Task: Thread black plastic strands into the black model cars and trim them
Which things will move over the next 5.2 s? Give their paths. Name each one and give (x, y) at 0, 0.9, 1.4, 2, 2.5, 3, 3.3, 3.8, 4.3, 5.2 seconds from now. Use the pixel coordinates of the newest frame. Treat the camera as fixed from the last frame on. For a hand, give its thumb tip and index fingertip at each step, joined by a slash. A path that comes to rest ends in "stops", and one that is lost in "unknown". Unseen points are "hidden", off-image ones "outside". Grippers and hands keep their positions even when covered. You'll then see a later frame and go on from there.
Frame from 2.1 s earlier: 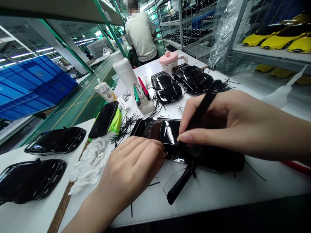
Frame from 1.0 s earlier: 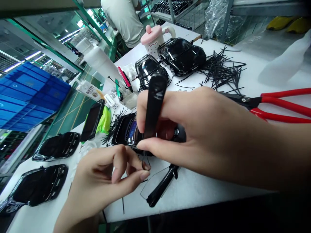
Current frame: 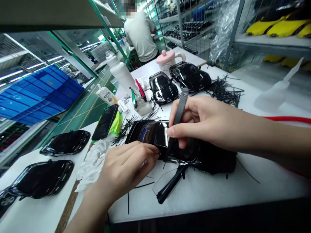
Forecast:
black tweezers: (178, 116) (177, 127) (224, 77) hidden hidden hidden hidden hidden hidden hidden
thin black plastic strand: hidden hidden hidden hidden hidden (151, 149) (147, 160) (148, 161) (148, 162) hidden
left hand: (151, 154)/(151, 167) (151, 154)/(152, 166) (150, 152)/(146, 169) (154, 158)/(137, 175) (149, 154)/(125, 166) (145, 158)/(123, 174) (149, 161)/(127, 176) (149, 162)/(126, 177) (149, 162)/(125, 176) (144, 164)/(144, 158)
right hand: (165, 139)/(171, 132) (165, 146)/(174, 136) (214, 89)/(224, 99) (201, 111)/(204, 113) (191, 112)/(195, 109) (143, 147)/(165, 150) (143, 162)/(164, 161) (143, 162)/(163, 160) (141, 165)/(161, 159) (166, 173)/(191, 172)

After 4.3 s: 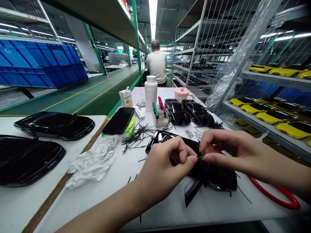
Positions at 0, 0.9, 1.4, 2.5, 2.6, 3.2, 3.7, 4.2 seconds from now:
thin black plastic strand: (200, 157) hidden hidden (187, 166) (186, 166) (187, 166) (185, 166) (190, 164)
left hand: (197, 158)/(180, 163) (174, 165)/(181, 158) (178, 159)/(182, 161) (175, 161)/(178, 155) (176, 160)/(179, 155) (176, 161)/(180, 156) (174, 157)/(181, 154) (173, 158)/(180, 153)
right hand: (199, 156)/(202, 159) (217, 165)/(227, 171) (221, 169)/(230, 175) (195, 165)/(195, 171) (195, 164)/(197, 173) (197, 166)/(194, 172) (197, 162)/(192, 172) (203, 168)/(207, 179)

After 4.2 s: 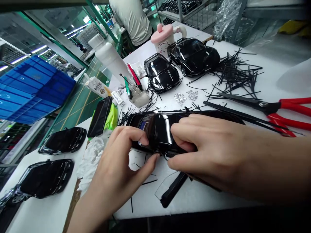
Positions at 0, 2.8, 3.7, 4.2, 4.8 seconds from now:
left hand: (148, 151)/(146, 148) (162, 155)/(166, 165) (157, 155)/(152, 169) (151, 155)/(152, 167) (152, 154)/(157, 163)
right hand: (184, 157)/(188, 174) (187, 158)/(188, 163) (177, 157)/(169, 162) (181, 163)/(174, 162) (191, 156)/(196, 169)

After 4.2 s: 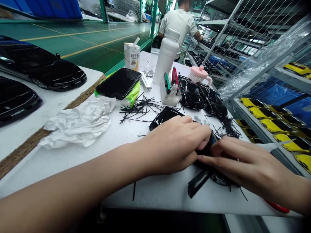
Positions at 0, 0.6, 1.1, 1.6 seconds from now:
right hand: (215, 161)/(198, 160) (208, 162)/(205, 175) (208, 162)/(201, 172) (205, 162)/(199, 173)

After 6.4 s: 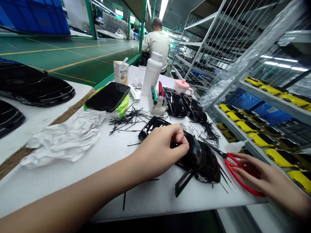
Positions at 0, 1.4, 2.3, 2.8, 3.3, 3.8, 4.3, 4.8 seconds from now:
red-handled scissors: (231, 161) hidden hidden hidden hidden (238, 160) stops
translucent glue squeeze bottle: (234, 147) (204, 171) (207, 175) (205, 174) (205, 174) (225, 148) (232, 140) (232, 141)
left hand: (187, 147)/(176, 145) (174, 142)/(172, 144) (174, 145)/(173, 147) (173, 145)/(173, 147) (173, 144)/(173, 147) (175, 144)/(171, 146) (181, 151)/(176, 157) (182, 153)/(179, 158)
right hand: (238, 167)/(234, 158) (193, 165)/(189, 171) (192, 169)/(187, 174) (190, 169)/(187, 174) (190, 169)/(187, 173) unknown

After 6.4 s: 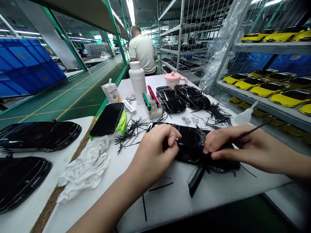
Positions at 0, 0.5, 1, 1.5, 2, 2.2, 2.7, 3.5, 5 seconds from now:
black tweezers: (241, 136) (226, 140) (236, 154) (234, 153) (233, 154) (232, 156) (213, 147) (213, 141) (217, 142)
left hand: (176, 145)/(170, 149) (179, 152)/(179, 147) (179, 152)/(181, 147) (181, 151)/(183, 146) (181, 151)/(183, 146) (180, 152)/(182, 148) (178, 146)/(171, 141) (172, 137)/(165, 136) (170, 138)/(164, 135)
right hand: (210, 159)/(213, 160) (201, 159)/(204, 161) (204, 160)/(203, 164) (203, 161)/(206, 165) (203, 162)/(205, 165) (204, 163)/(207, 166) (193, 156)/(200, 159) (194, 153)/(203, 157) (194, 153)/(198, 158)

